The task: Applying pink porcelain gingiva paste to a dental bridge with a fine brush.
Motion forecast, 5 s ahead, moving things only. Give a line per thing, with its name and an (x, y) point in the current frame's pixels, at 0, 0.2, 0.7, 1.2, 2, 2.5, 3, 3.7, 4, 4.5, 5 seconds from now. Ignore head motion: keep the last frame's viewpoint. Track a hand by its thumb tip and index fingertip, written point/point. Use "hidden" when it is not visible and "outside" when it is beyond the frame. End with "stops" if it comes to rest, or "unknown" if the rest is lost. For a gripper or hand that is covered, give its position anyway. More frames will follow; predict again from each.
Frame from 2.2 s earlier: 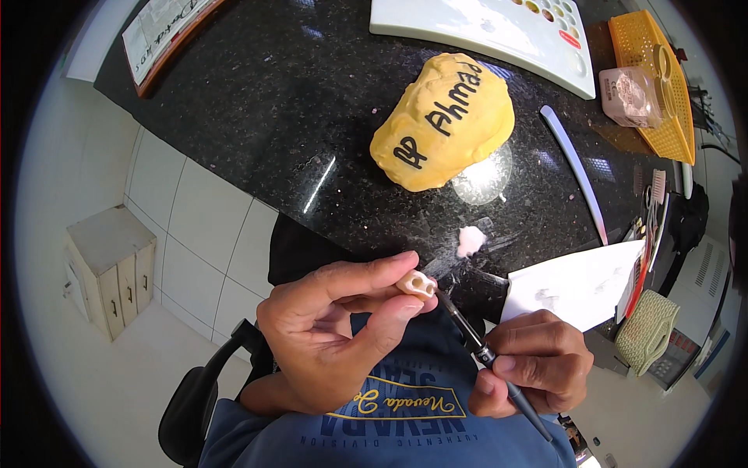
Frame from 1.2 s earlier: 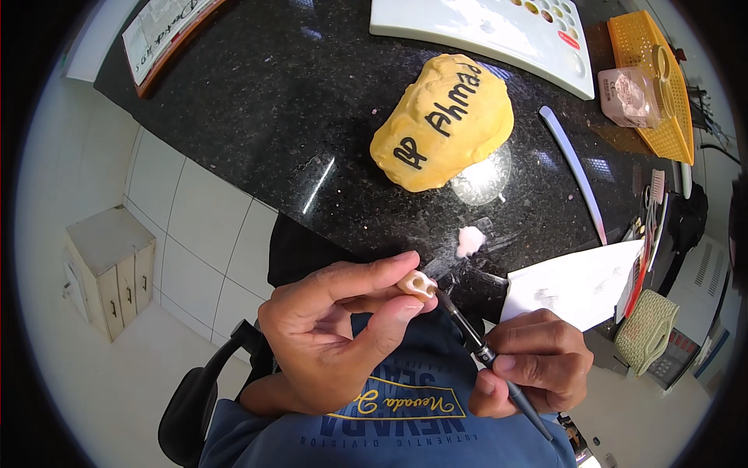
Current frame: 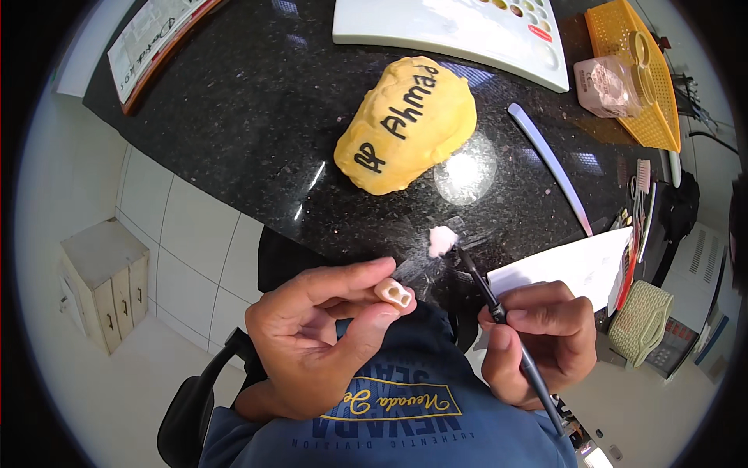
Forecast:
small tooth-colored dental bridge: (394, 292) (396, 294) (397, 292) (405, 290) (405, 291) (405, 292) (405, 292) (403, 292) (405, 292) (405, 293) (379, 293)
black fine-tipped brush: (510, 333) (507, 330) (506, 333) (482, 361) (480, 361) (484, 362) (483, 362) (480, 363) (480, 362) (507, 363) (510, 335)
left hand: (393, 313)/(382, 263) (397, 313)/(374, 271) (384, 300)/(368, 274) (401, 313)/(385, 277) (394, 302)/(380, 273) (399, 305)/(384, 275) (398, 306)/(382, 275) (392, 301)/(376, 273) (397, 313)/(380, 279) (389, 303)/(378, 272) (373, 300)/(356, 268)
right hand: (481, 328)/(519, 312) (478, 323)/(516, 314) (472, 329)/(512, 318) (453, 380)/(488, 365) stops

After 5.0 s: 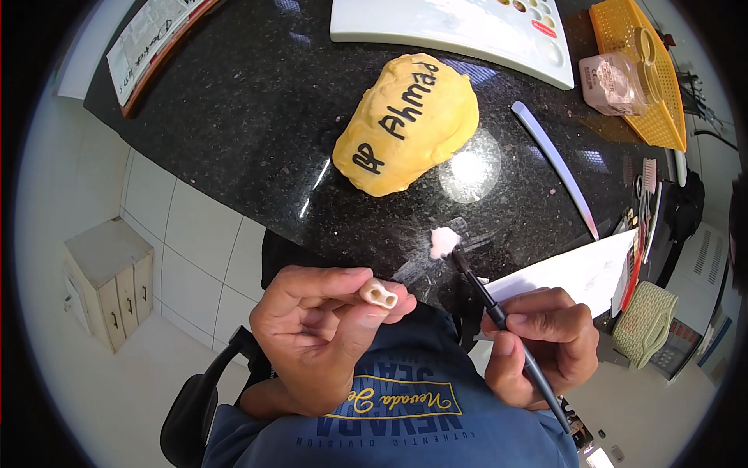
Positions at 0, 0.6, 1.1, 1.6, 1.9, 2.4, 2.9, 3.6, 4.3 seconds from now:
small tooth-colored dental bridge: (379, 295) (385, 292) (390, 293) (392, 294) (391, 293) (391, 292) (402, 314) (497, 318) hidden
black fine-tipped brush: (512, 337) (484, 366) (476, 368) (477, 368) (477, 368) (483, 368) (538, 340) (577, 357) (587, 368)
folded white tissue: (568, 276) (568, 276) (568, 276) (568, 276) (568, 276) (568, 276) (562, 287) (590, 300) (581, 316)
left hand: (372, 302)/(355, 269) (381, 298)/(357, 268) (383, 294)/(363, 265) (387, 296)/(371, 266) (383, 300)/(367, 268) (380, 294)/(362, 260) (385, 330)/(389, 283) (483, 322)/(492, 296) (522, 346)/(519, 302)
right hand: (486, 330)/(517, 321) (457, 387)/(490, 372) (449, 386)/(483, 369) unknown

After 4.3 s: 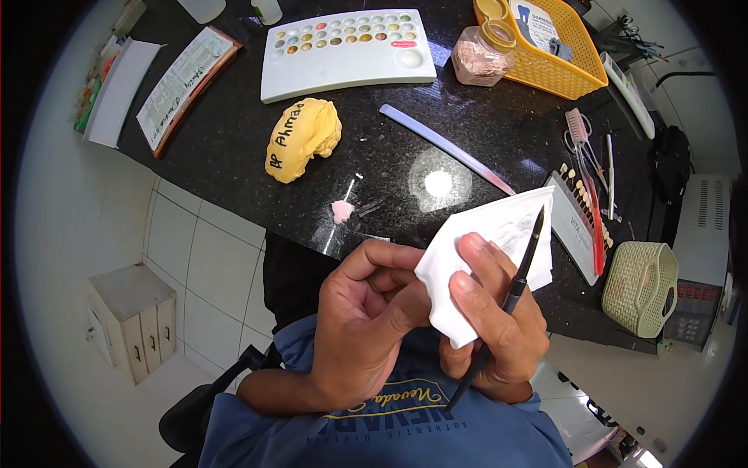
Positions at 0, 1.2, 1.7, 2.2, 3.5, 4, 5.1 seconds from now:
small tooth-colored dental bridge: hidden (450, 277) (440, 274) (385, 274) (316, 264) (319, 262) (331, 259)
black fine-tipped brush: (507, 310) (540, 296) (567, 359) (530, 304) (418, 292) (420, 295) (400, 313)
folded white tissue: (485, 257) (508, 255) (550, 264) (478, 261) (449, 235) stops
left hand: (419, 287)/(417, 253) (440, 291)/(436, 259) (426, 282)/(425, 253) (376, 282)/(377, 252) (311, 273)/(306, 253) (313, 272)/(307, 252) (324, 274)/(323, 248)
right hand: (449, 323)/(454, 271) (549, 310)/(511, 252) (590, 297)/(565, 239) (459, 351)/(504, 267) (390, 279)/(415, 269) (389, 289)/(413, 278) (377, 327)/(402, 307)

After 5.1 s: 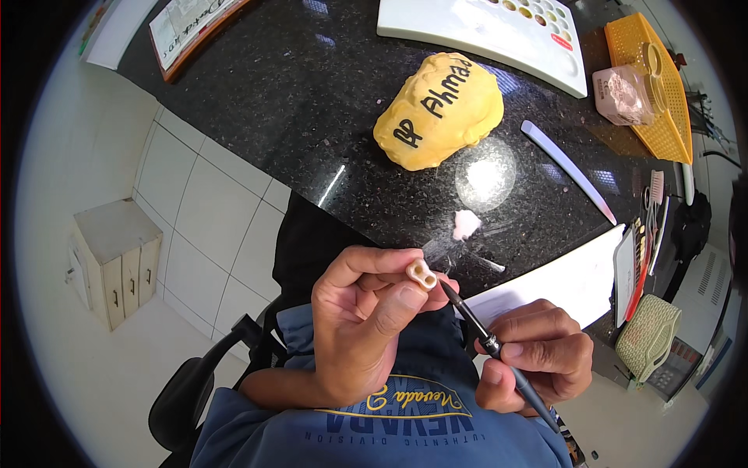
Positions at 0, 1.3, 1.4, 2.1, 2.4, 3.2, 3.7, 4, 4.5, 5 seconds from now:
small tooth-colored dental bridge: (422, 275) (425, 275) (425, 275) (402, 274) (356, 273) (423, 322) (592, 320) (601, 309) (603, 311) (580, 311)
black fine-tipped brush: (499, 353) (500, 353) (500, 353) (603, 367) (594, 370) (589, 243) (641, 330) (622, 358) (617, 364) (674, 345)
folded white tissue: (559, 288) (559, 288) (559, 288) (557, 295) (548, 286) (512, 286) (632, 250) (610, 240) (598, 232) (624, 227)
right hand: (464, 362)/(507, 350) (466, 362)/(508, 349) (467, 364)/(508, 348) (545, 375)/(577, 333) (547, 360)/(590, 329) (576, 264)/(592, 260) (649, 295)/(682, 257) (623, 330)/(663, 283) (621, 340)/(661, 292) (699, 342)/(705, 287)

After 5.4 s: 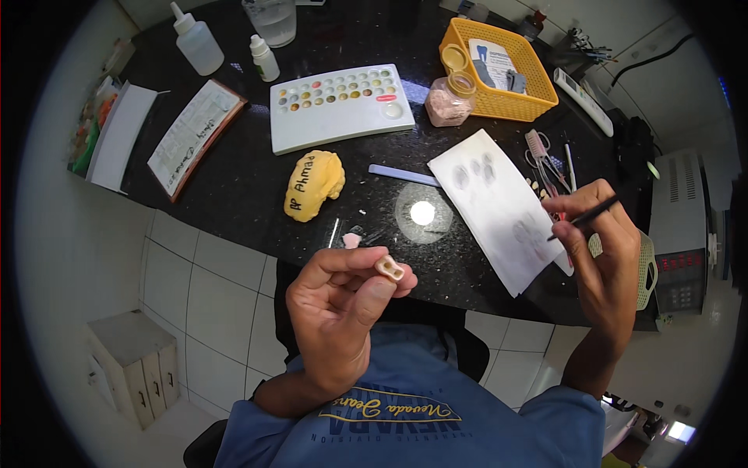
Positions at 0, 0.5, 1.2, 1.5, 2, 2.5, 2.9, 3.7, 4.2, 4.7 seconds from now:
small tooth-colored dental bridge: (389, 269) (400, 250) (452, 270) (457, 274) (493, 261) (494, 241) (498, 232) (495, 232) (487, 238) (478, 235)
black fine-tipped brush: (588, 216) (480, 194) (474, 183) stops
yellow dental cast: (313, 185) (313, 185) (313, 185) (313, 185) (313, 185) (308, 179) (362, 208) (423, 211) (449, 256) (452, 259)
left hand: (383, 282)/(379, 253) (392, 260)/(391, 232) (440, 271)/(419, 208) (445, 273)/(425, 209) (399, 263)/(397, 299) (309, 204)/(296, 154) (390, 242)/(341, 143) (396, 239)/(377, 176) (466, 323)/(415, 200) (471, 321)/(436, 212)
right hand: (556, 224)/(556, 203) (505, 220)/(508, 190) (470, 243)/(433, 229) (471, 261)/(441, 248) (509, 261)/(480, 250) (509, 240)/(484, 222) (516, 233)/(492, 221) (512, 230)/(490, 217) (502, 237)/(484, 220) (488, 237)/(475, 211)

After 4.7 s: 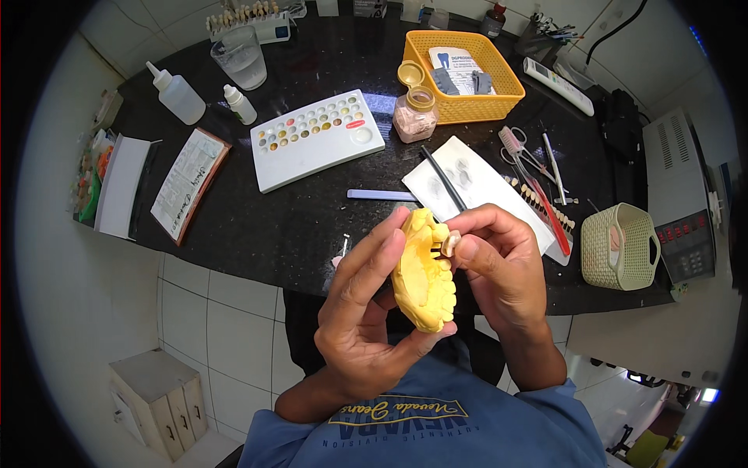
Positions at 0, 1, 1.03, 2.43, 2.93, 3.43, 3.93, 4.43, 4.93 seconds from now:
small tooth-colored dental bridge: (451, 243) (463, 253) (463, 253) (462, 255) (461, 257) (455, 256) (444, 249) (458, 245) (472, 220)
yellow dental cast: (423, 270) (429, 279) (429, 279) hidden (445, 281) (441, 278) (424, 265) (426, 240) (442, 211)
right hand: (460, 244)/(446, 220) (476, 249)/(476, 227) (475, 249)/(476, 226) (473, 259)/(486, 229) (472, 260)/(481, 238) (472, 278)/(468, 253) (462, 284)/(457, 249) (457, 274)/(468, 188) (466, 255)/(507, 192)

